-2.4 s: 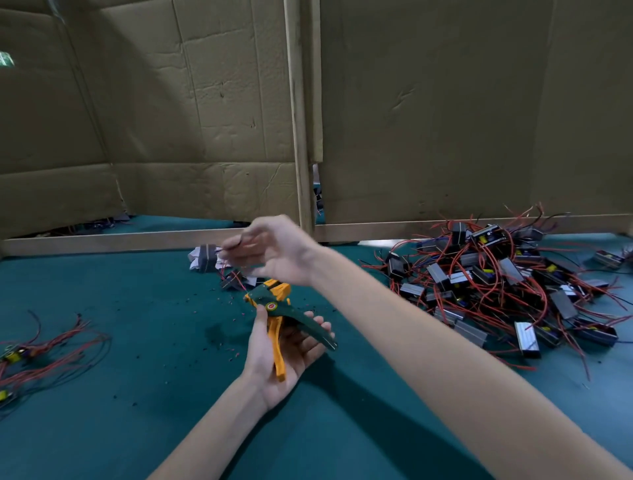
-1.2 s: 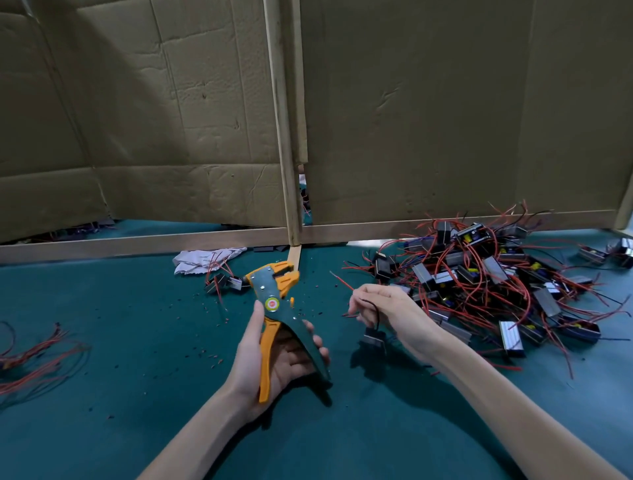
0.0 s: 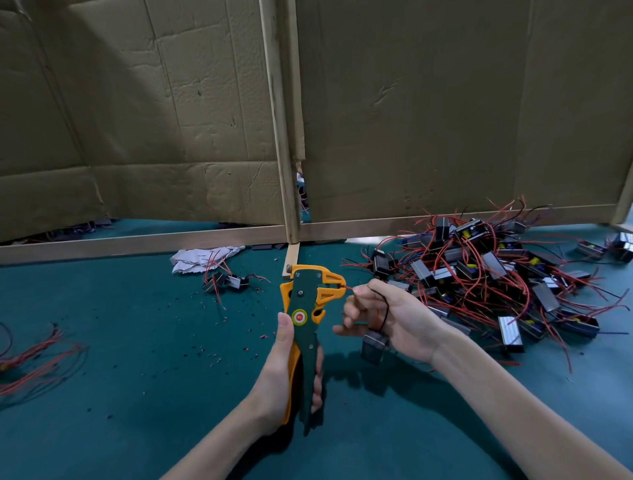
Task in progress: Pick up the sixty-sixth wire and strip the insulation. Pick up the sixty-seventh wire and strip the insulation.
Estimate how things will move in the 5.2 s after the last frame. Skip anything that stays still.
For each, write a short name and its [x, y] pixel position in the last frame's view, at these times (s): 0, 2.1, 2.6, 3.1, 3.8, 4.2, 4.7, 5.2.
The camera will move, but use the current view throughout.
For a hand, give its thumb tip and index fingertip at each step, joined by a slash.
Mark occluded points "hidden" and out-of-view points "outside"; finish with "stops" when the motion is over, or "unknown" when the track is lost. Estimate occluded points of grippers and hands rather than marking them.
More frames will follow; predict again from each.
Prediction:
green and orange wire stripper: [301, 319] [306, 326] [302, 321] [279, 311] [210, 303] [215, 302] stops
small black module with red and black wires: [374, 347] [377, 336] [375, 336] [398, 271] hidden hidden hidden hidden
small black module with red and black wires: [237, 283] [237, 283] [237, 283] [237, 283] [237, 283] [247, 288] [327, 311] [305, 336]
left hand: [285, 315]/[318, 378] [298, 317]/[335, 367] [296, 314]/[338, 364] [274, 308]/[327, 340] [199, 308]/[251, 304] [204, 304]/[257, 304] [205, 303]/[259, 308] [209, 301]/[264, 306]
right hand: [352, 288]/[374, 307] [354, 276]/[365, 299] [353, 276]/[362, 298] [408, 199]/[411, 224] [264, 274]/[251, 265] [270, 283]/[258, 287] [354, 296]/[327, 303] [360, 315]/[325, 303]

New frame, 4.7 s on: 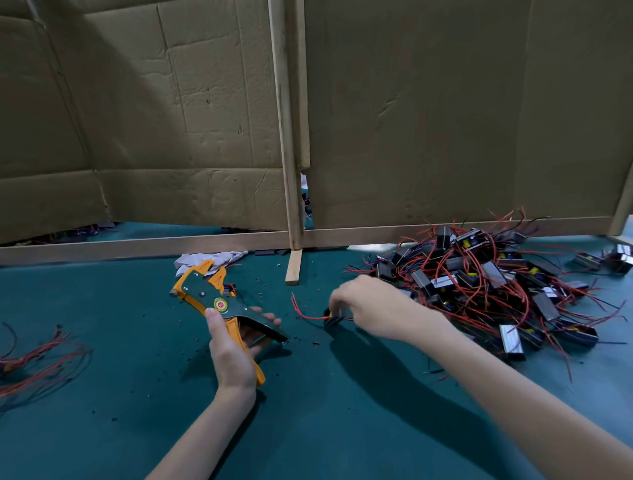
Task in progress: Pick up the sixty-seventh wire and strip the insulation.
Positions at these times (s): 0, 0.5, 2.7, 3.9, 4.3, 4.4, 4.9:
green and orange wire stripper: [221, 306] [224, 305] [308, 333] [305, 324] [312, 329] stops
small black module with red and black wires: [331, 317] [309, 341] [387, 337] [379, 320] stops
left hand: [211, 307]/[263, 313] [216, 305]/[269, 311] [277, 316]/[312, 334] [293, 318]/[339, 357] unknown
right hand: [358, 303]/[330, 309] [363, 322]/[329, 309] [365, 303]/[393, 319] [365, 280]/[371, 299] [366, 281]/[372, 304] [366, 279]/[371, 303] [361, 282]/[371, 304]

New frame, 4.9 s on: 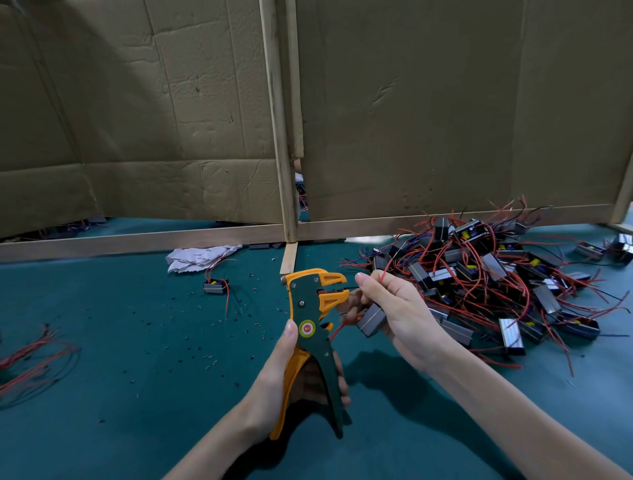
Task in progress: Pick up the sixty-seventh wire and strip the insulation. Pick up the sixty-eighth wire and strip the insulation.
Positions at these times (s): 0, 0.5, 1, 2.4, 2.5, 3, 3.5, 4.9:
green and orange wire stripper: [308, 330] [301, 328] [277, 310] [272, 310] stops
small black module with red and black wires: [372, 321] [367, 325] [395, 275] hidden hidden hidden hidden hidden
pile of black modules with red wires: [480, 278] [480, 278] [480, 278] [485, 275] [488, 273] [498, 274] [508, 276] [485, 275]
left hand: [307, 330]/[340, 366] [285, 334]/[325, 385] [266, 308]/[322, 342] [261, 307]/[319, 340] stops
right hand: [356, 277]/[366, 299] [353, 281]/[362, 301] [406, 241]/[398, 258] [407, 274]/[404, 245] [377, 278]/[372, 248] [405, 274]/[395, 259] [389, 268]/[387, 251] [466, 239]/[479, 226]

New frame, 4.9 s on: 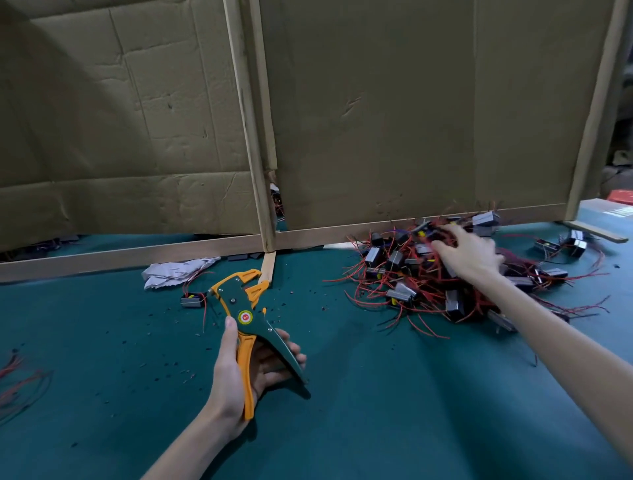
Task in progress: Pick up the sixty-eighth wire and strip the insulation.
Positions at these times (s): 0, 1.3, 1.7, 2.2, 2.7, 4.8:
green and orange wire stripper: [245, 318] [244, 317] [233, 318] [229, 318] [233, 318] [272, 324]
small black module with red and black wires: [192, 301] [192, 301] [192, 301] [243, 300] [299, 298] [343, 343]
left hand: [234, 316]/[291, 343] [232, 315]/[289, 339] [221, 318]/[279, 335] [219, 316]/[277, 332] [223, 318]/[280, 334] [256, 321]/[313, 355]
right hand: [433, 241]/[444, 229] [428, 230]/[440, 234] [262, 276]/[229, 263] [233, 274]/[225, 270] [290, 302]/[297, 295] [340, 302]/[355, 317]

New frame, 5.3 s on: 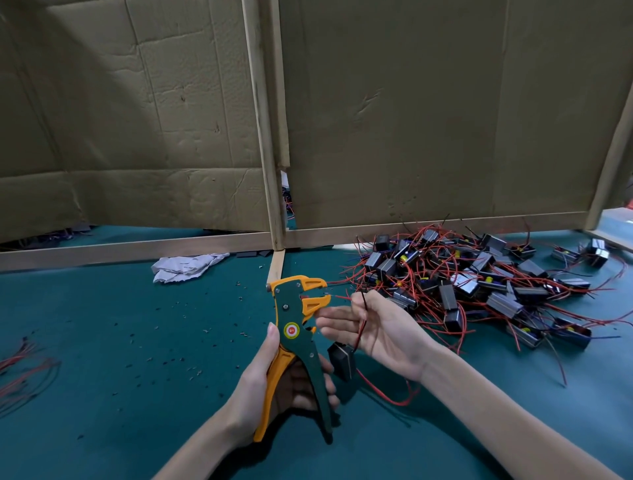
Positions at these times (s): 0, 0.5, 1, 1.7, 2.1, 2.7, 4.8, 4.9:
green and orange wire stripper: [287, 330] [293, 336] [291, 328] [287, 328] [287, 328] [286, 327] [295, 337] [299, 336]
small black module with red and black wires: [342, 361] [350, 364] [356, 366] [367, 341] [362, 353] [373, 334] [367, 359] [364, 360]
right hand: [354, 295]/[364, 315] [353, 292]/[370, 318] [352, 293]/[366, 317] [355, 296]/[349, 318] [356, 295]/[361, 300] [359, 299]/[362, 301] [351, 303]/[365, 314] [352, 305]/[366, 316]

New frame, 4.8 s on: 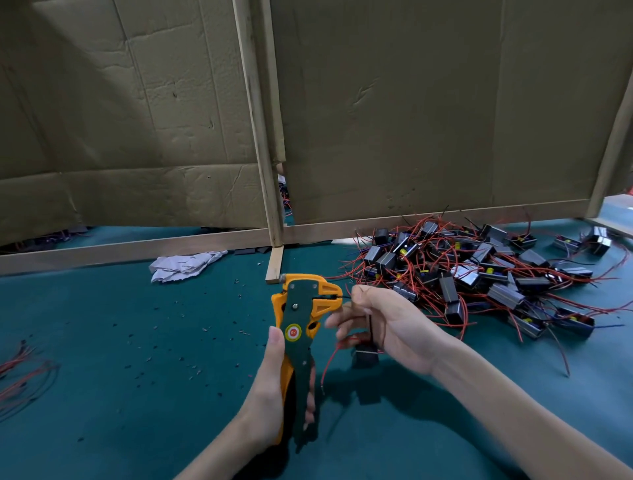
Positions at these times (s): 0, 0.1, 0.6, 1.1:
green and orange wire stripper: [294, 334] [298, 333] [273, 312] [284, 338]
small black module with red and black wires: [366, 355] [363, 356] [375, 320] [409, 233]
left hand: [274, 316]/[319, 383] [278, 330]/[319, 397] [279, 329]/[270, 333] [292, 347]/[258, 331]
right hand: [350, 299]/[364, 309] [351, 300]/[366, 311] [374, 270]/[374, 288] [437, 220]/[427, 222]

